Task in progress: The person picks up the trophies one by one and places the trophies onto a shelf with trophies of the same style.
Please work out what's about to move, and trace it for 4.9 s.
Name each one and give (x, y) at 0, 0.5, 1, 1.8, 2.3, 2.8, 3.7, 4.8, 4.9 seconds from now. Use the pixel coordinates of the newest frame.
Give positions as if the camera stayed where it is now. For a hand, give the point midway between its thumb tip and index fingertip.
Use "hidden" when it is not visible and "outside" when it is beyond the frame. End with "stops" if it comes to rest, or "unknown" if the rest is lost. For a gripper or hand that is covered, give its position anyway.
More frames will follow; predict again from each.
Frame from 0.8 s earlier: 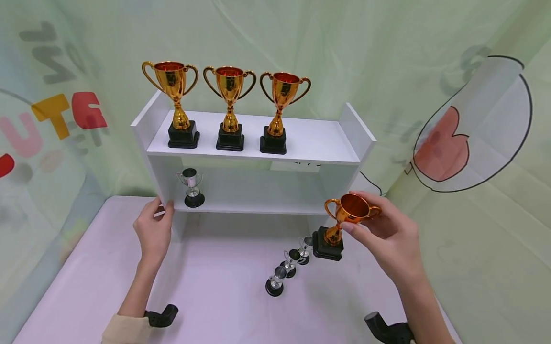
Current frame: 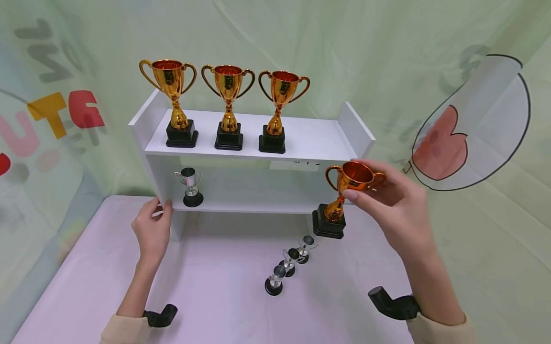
gold trophy with black base: (341, 198) (342, 183) (346, 155) (335, 123) (325, 116) stops
right hand: (363, 180) (363, 160) (370, 130) (354, 98) (343, 91) (340, 90) (356, 95) (370, 123) (371, 127)

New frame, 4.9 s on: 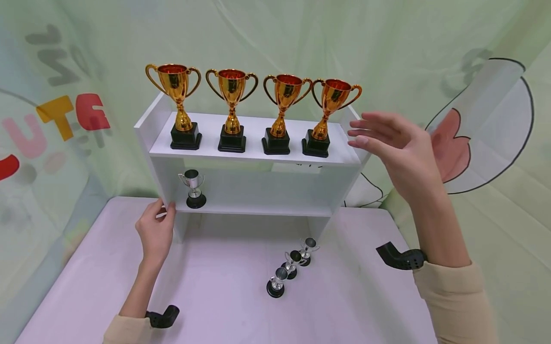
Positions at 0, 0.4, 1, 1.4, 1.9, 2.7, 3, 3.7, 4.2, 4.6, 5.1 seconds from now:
right hand: (372, 129) (371, 144) (359, 165) (353, 181) (347, 194) (331, 218) (324, 229) (311, 247) (299, 260) (294, 265) (292, 269)

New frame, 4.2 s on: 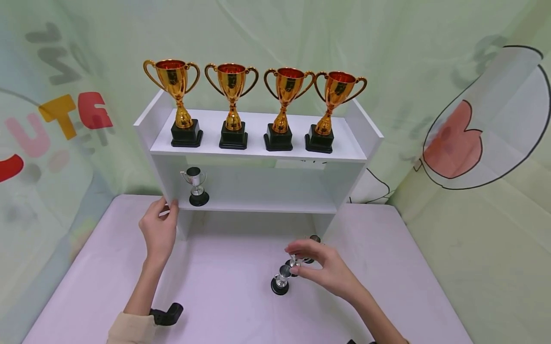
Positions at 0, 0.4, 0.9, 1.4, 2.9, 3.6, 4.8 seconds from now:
small silver trophy: (282, 279) (282, 279) (282, 279) (283, 280) (285, 280) (285, 279) (279, 264)
right hand: (303, 259) (298, 264) (296, 268) (294, 272) (297, 275) (297, 272) (290, 257)

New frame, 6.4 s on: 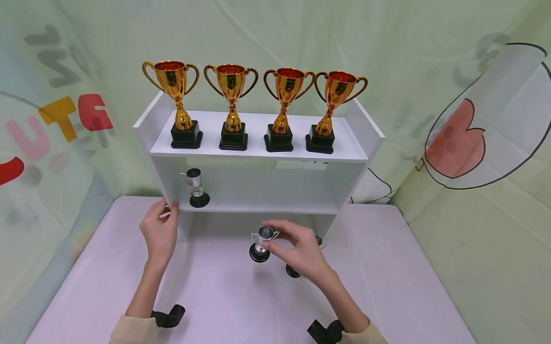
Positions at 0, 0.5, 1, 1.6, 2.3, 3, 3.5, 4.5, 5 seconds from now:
small silver trophy: (263, 243) (257, 235) (250, 226) (242, 214) (233, 196) (232, 189) stops
right hand: (276, 235) (270, 229) (263, 218) (254, 205) (245, 185) (243, 178) (244, 178) (258, 185) (268, 194)

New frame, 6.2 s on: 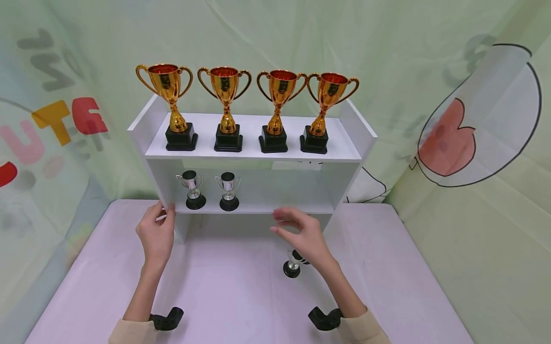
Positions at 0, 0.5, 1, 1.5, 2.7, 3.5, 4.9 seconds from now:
small silver trophy: (294, 263) (294, 263) (294, 263) (294, 263) (295, 263) (295, 256) (285, 233)
right hand: (285, 221) (294, 232) (300, 243) (305, 251) (306, 257) (305, 251) (297, 226)

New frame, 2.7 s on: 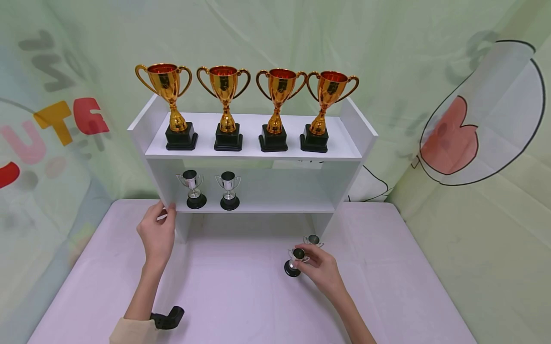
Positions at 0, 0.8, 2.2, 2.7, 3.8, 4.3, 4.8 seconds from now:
small silver trophy: (295, 262) (295, 255) (285, 232) (280, 220) (267, 196) (264, 192) (264, 191)
right hand: (307, 256) (306, 250) (297, 225) (292, 212) (278, 186) (275, 180) (275, 179)

